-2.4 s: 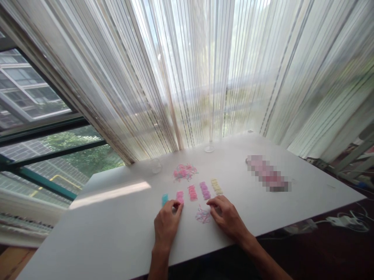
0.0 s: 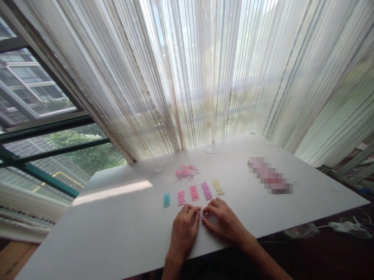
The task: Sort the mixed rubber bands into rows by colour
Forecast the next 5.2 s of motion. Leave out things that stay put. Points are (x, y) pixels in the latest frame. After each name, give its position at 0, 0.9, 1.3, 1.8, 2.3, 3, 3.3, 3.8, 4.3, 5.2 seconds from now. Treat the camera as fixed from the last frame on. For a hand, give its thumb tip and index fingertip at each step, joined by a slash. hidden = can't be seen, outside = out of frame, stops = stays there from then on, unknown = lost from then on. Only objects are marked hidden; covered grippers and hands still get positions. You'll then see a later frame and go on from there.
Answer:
pink rubber band: hidden hidden hidden (201, 212) (196, 213) (179, 203) (178, 202) (179, 203) (179, 204) hidden
left hand: (197, 213)/(202, 210) (198, 213)/(203, 210) (198, 213)/(202, 210) (198, 213)/(202, 210) (193, 214)/(194, 215) (177, 203)/(178, 203) (175, 203)/(177, 201) (174, 205)/(175, 201) (175, 205)/(177, 202) (189, 199)/(191, 197)
right hand: (205, 218)/(203, 216) (205, 214)/(204, 212) (207, 211)/(205, 214) (207, 211)/(205, 213) (206, 212)/(204, 214) (204, 220)/(203, 219) (207, 222)/(205, 222) (209, 222)/(209, 223) stops

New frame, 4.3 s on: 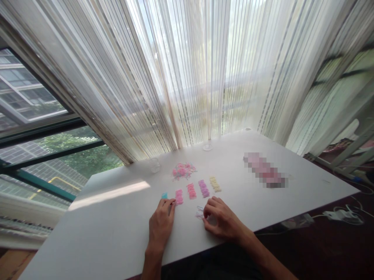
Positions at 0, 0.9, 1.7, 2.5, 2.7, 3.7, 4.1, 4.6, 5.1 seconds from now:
pink rubber band: hidden hidden hidden hidden (202, 217) (198, 215) (178, 205) (178, 204) (183, 201)
left hand: (173, 204)/(176, 202) (187, 197)/(189, 195) (184, 204)/(187, 198) (195, 215)/(199, 210) (198, 218)/(203, 213) (193, 214)/(194, 215) (175, 206)/(177, 206) (173, 206)/(175, 205) (182, 204)/(184, 202)

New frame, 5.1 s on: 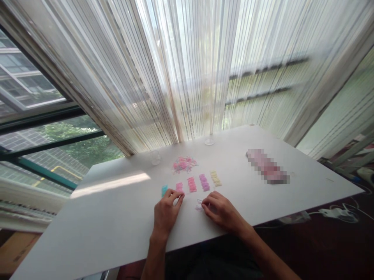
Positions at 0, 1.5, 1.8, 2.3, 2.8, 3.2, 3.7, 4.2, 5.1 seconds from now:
pink rubber band: hidden hidden hidden (197, 207) (198, 206) (197, 205) (189, 192) (178, 196) (178, 196)
left hand: (181, 196)/(183, 195) (173, 199)/(175, 195) (192, 209)/(194, 205) (195, 209)/(198, 209) (195, 208)/(197, 208) (194, 207)/(196, 207) (187, 193)/(189, 191) (176, 196)/(176, 195) (175, 197)/(176, 195)

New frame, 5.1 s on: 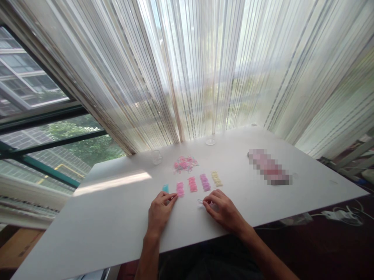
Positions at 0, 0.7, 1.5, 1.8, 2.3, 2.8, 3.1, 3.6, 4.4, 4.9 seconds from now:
coral pink rubber band: hidden hidden hidden hidden (209, 202) (209, 201) (201, 196) (192, 189) stops
left hand: (176, 196)/(177, 195) (177, 199)/(177, 193) (193, 203)/(194, 199) (198, 207)/(200, 204) (198, 208)/(200, 204) (205, 203)/(209, 200) (198, 198)/(201, 196) (189, 191)/(191, 190) (199, 208)/(201, 205) (201, 208)/(203, 202)
right hand: (205, 202)/(204, 205) (205, 202)/(203, 206) (214, 195)/(210, 195) (216, 202)/(213, 203) (215, 199)/(214, 202) (215, 199)/(212, 202) (214, 200)/(211, 200) (211, 205)/(210, 204) (213, 209)/(213, 209) (214, 204)/(213, 208)

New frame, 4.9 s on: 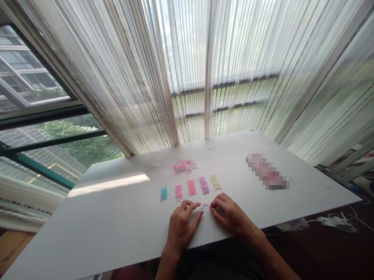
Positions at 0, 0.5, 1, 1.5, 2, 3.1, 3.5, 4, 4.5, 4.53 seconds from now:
light pink rubber band: (205, 207) (206, 207) (178, 200) (184, 195) (189, 192) (191, 192) (180, 197) (178, 200) stops
left hand: (199, 211)/(201, 205) (202, 209)/(206, 208) (173, 202)/(176, 201) (181, 197)/(183, 196) (188, 193)/(189, 193) (188, 191)/(190, 190) (176, 197)/(178, 195) (170, 200)/(171, 197) stops

